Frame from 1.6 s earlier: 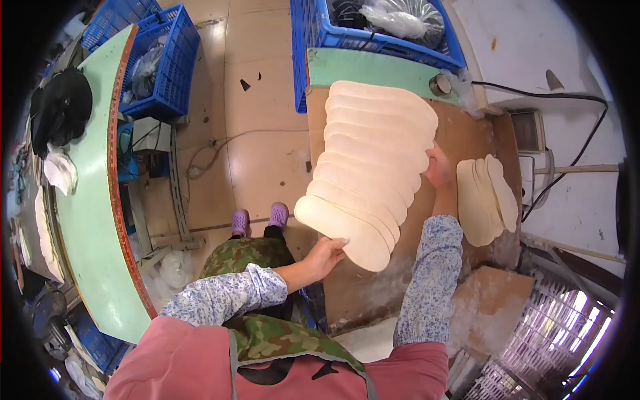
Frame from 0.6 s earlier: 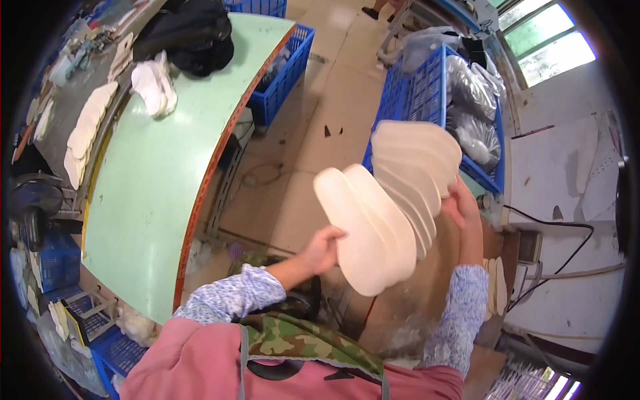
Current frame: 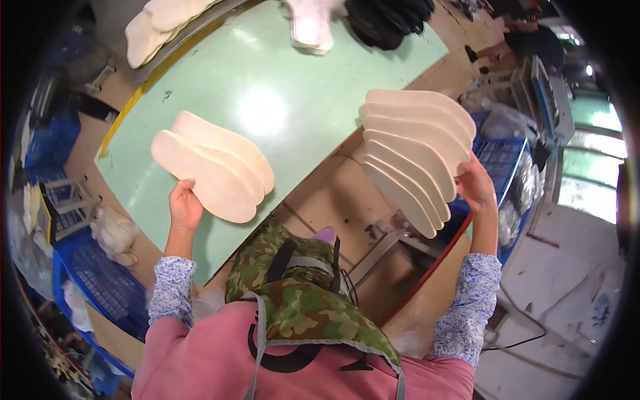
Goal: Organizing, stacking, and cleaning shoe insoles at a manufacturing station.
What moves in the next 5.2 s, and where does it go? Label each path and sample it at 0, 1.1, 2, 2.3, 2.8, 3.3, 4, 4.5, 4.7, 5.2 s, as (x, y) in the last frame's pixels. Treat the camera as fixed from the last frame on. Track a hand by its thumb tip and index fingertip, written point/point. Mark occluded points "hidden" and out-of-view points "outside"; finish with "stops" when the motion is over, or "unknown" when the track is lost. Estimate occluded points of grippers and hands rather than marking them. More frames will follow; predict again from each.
fanned row of cream insoles: (412, 155) (257, 124) (257, 111) (240, 89) outside outside outside outside stops
fanned row of cream insoles: (165, 20) (165, 20) (165, 20) (165, 20) (165, 20) (165, 20) (169, 14) outside stops
left hand: (188, 181)/(195, 165) (209, 178)/(210, 164) (206, 178)/(218, 162) (184, 165)/(197, 146) (119, 10)/(133, 6) (143, 63)/(133, 53) (131, 48)/(129, 49) (139, 30)/(142, 31) (179, 85)/(186, 92) (179, 271)/(182, 272)
right hand: (463, 165)/(455, 142) (314, 111)/(304, 100) (311, 95)/(302, 95) (296, 68)/(282, 67) outside outside outside outside (176, 41)/(174, 46) (180, 270)/(179, 269)

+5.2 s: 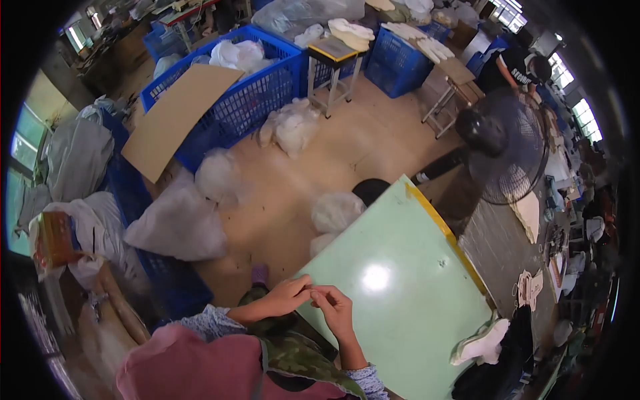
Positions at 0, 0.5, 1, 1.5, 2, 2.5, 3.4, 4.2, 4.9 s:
left hand: (312, 293)/(306, 290) (239, 218)/(236, 226) (239, 153)/(238, 158) (286, 102)/(283, 105) (356, 56)/(356, 59) (396, 40)/(392, 41) (416, 47)/(416, 45) (412, 41)/(409, 43) (401, 44)/(399, 45)
right hand: (314, 294)/(312, 290) (239, 215)/(239, 226) (245, 147)/(241, 154) (292, 94)/(286, 103) (360, 54)/(356, 58) (405, 42)/(401, 42) (418, 48)/(416, 50) (414, 40)/(409, 47) (404, 43)/(399, 48)

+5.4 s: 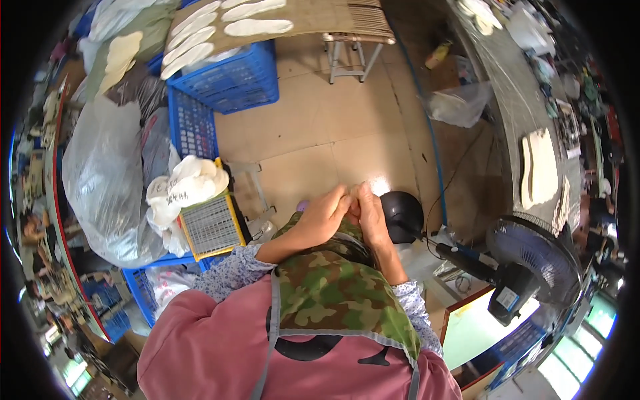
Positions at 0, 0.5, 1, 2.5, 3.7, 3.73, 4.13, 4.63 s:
left hand: (349, 199)/(344, 200) (408, 197)/(403, 199) (424, 183)/(417, 187) (419, 330)/(416, 321) (339, 393)/(338, 395) (339, 395)/(338, 395) outside outside
right hand: (363, 183)/(351, 207) (419, 192)/(402, 206) (431, 185)/(419, 194) (418, 330)/(414, 320) (336, 393)/(333, 388) (338, 395)/(334, 391) outside outside

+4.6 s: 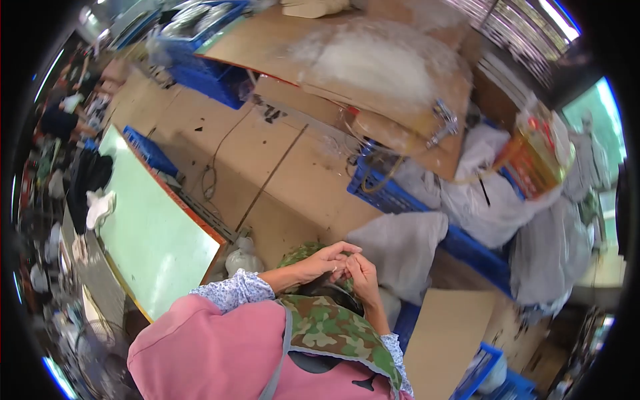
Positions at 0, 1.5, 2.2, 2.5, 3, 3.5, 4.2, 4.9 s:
large stack of cream insoles: (315, 7) (315, 7) (315, 7) (315, 7) (315, 7) (314, 13) (311, 21) (302, 23)
small stack of cream insoles: hidden (312, 1) (294, 4) (288, 30) (303, 20) (299, 27) hidden hidden
left hand: (347, 263)/(358, 250) (275, 1)/(278, 7) (267, 2)/(278, 5) (262, 24)/(273, 29) (281, 9)/(286, 9) (322, 1)/(325, 1) (316, 8)/(316, 11) (257, 36)/(262, 31)
right hand: (348, 258)/(340, 267) outside outside/(330, 1) (311, 27)/(324, 33) (340, 18)/(339, 21) (301, 33)/(314, 39) (300, 32)/(327, 39) (286, 47)/(313, 51)

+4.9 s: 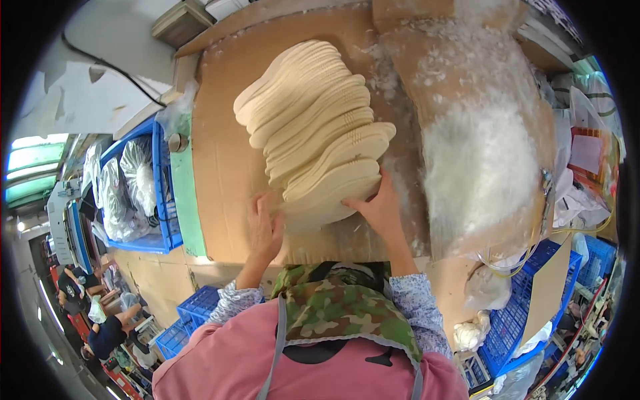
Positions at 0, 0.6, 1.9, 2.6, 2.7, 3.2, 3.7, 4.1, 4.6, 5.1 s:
cream insole: (330, 195) (344, 241) (252, 234) (240, 221) (237, 223) (230, 227) stops
cream insole: (330, 200) (345, 244) (269, 278) (258, 290) (252, 253) (238, 224) stops
thin stack of marked cream insoles: hidden (340, 165) (340, 165) (340, 165) (340, 165) (340, 165) (340, 165) (340, 165) (337, 166) (512, 233)
metal spray gun with yellow hose: (546, 185) (546, 185) hidden hidden hidden hidden hidden hidden (550, 191) (575, 231)
left hand: (278, 212)/(274, 195) (297, 260)/(299, 249) (235, 231)/(237, 229) (218, 209)/(221, 202) (214, 214)/(215, 205) (262, 269)/(251, 260) (260, 273)/(251, 264) (300, 217)/(290, 204) (280, 205)/(272, 203) (425, 241)/(421, 227)
right hand: (348, 202)/(380, 170) (377, 246)/(373, 210) (286, 254)/(274, 252) (243, 246)/(229, 236) (231, 206)/(223, 197) (226, 177)/(221, 171) (240, 176)/(237, 175) (400, 252)/(399, 258) (541, 211)/(549, 208) (565, 242)/(568, 224)

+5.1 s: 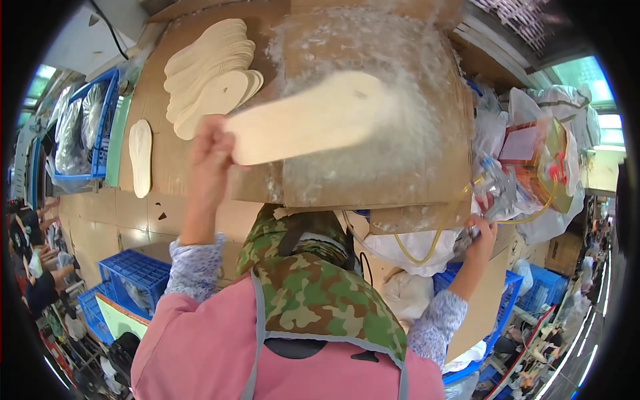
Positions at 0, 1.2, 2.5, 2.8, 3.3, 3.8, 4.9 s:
large stack of cream insoles: (210, 75) (210, 75) (210, 75) (210, 75) (223, 81) (226, 82) (182, 58)
thin stack of marked cream insoles: (305, 118) (302, 141) (205, 134) (214, 111) hidden hidden hidden
metal spray gun with yellow hose: (485, 195) (459, 164) hidden (445, 151) stops
left hand: (229, 137)/(228, 124) (264, 164)/(269, 146) (190, 158)/(180, 134) (186, 148)/(180, 125) (203, 44)/(202, 43) (212, 40)/(214, 44) (137, 57)/(149, 33)
right hand: (476, 216)/(481, 198) (455, 177)/(464, 178) (250, 134)/(242, 119) (264, 99)/(281, 81) (229, 131)/(245, 127) (246, 124)/(257, 123) (218, 98)/(218, 94)

